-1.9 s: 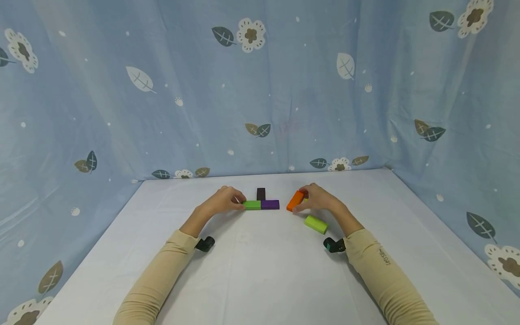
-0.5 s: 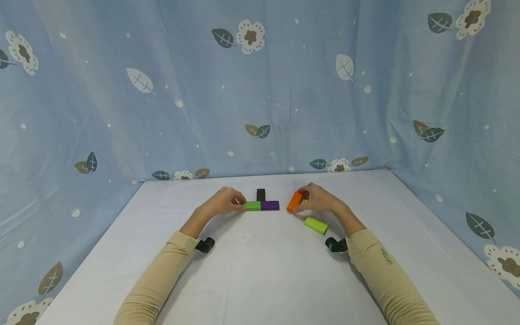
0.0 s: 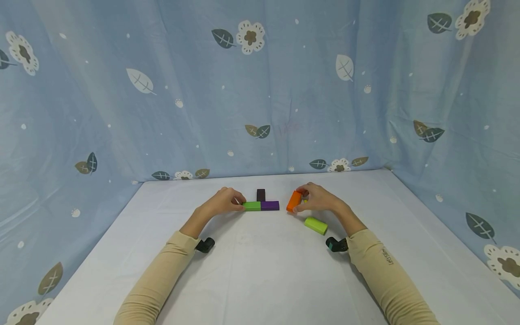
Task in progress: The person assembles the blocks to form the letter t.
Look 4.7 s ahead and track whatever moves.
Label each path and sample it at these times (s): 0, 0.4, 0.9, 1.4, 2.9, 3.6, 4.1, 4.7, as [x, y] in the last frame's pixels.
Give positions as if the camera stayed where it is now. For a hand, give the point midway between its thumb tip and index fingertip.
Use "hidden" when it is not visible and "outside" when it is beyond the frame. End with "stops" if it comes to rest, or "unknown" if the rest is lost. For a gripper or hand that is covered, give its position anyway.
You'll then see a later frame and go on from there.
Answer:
long orange block: [294, 201] [292, 200] [290, 201] [287, 202] [271, 219] [268, 225] stops
right hand: [294, 202] [292, 201] [290, 201] [286, 203] [269, 220] [266, 225] stops

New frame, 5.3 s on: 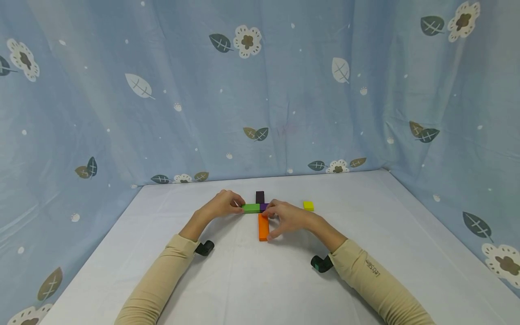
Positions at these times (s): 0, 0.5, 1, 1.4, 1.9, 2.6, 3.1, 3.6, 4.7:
right hand: [262, 230] [262, 230] [261, 230] [261, 229] [260, 228] [260, 226] [260, 225] [260, 224] [290, 205]

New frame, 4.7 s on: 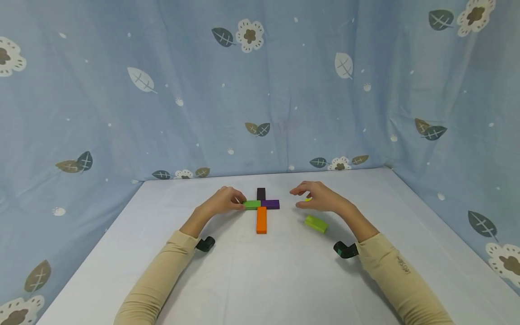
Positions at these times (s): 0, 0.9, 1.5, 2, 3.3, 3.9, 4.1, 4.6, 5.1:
small yellow cube: [309, 200] [309, 200] [308, 201] [308, 202] [307, 200] [302, 201] [299, 202] [293, 205] [286, 212]
right hand: [292, 200] [310, 200] [310, 202] [310, 203] [308, 202] [302, 203] [300, 203] [293, 208] [287, 214]

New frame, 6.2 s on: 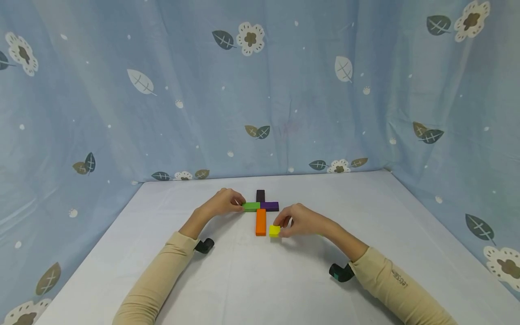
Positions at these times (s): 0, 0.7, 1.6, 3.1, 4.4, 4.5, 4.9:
small yellow cube: [275, 231] [271, 240] [269, 242] [265, 241] stops
right hand: [275, 233] [271, 243] [270, 246] [265, 245] [282, 228] [287, 225] [304, 219]

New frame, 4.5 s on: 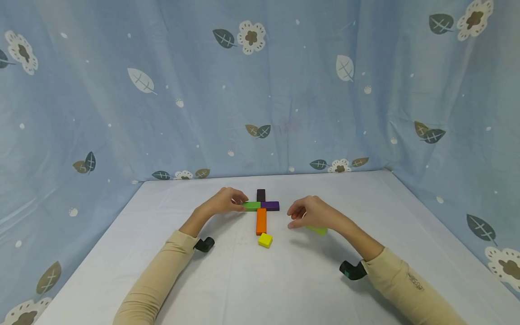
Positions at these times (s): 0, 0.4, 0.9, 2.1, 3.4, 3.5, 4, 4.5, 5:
pale lime-green block: [318, 230] [318, 230] [318, 230] [317, 225] [313, 219] [312, 219] [308, 221] [303, 220] [297, 221]
right hand: [288, 225] [304, 218] [316, 219] [321, 228] [318, 223] [318, 223] [313, 223] [308, 222] [300, 223]

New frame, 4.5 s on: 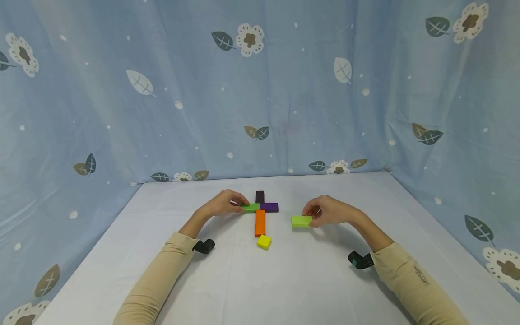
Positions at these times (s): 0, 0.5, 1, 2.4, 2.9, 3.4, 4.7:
pale lime-green block: [301, 221] [295, 223] [289, 227] [285, 237] [284, 237] [283, 238] hidden
right hand: [306, 223] [299, 224] [293, 229] [289, 239] stops

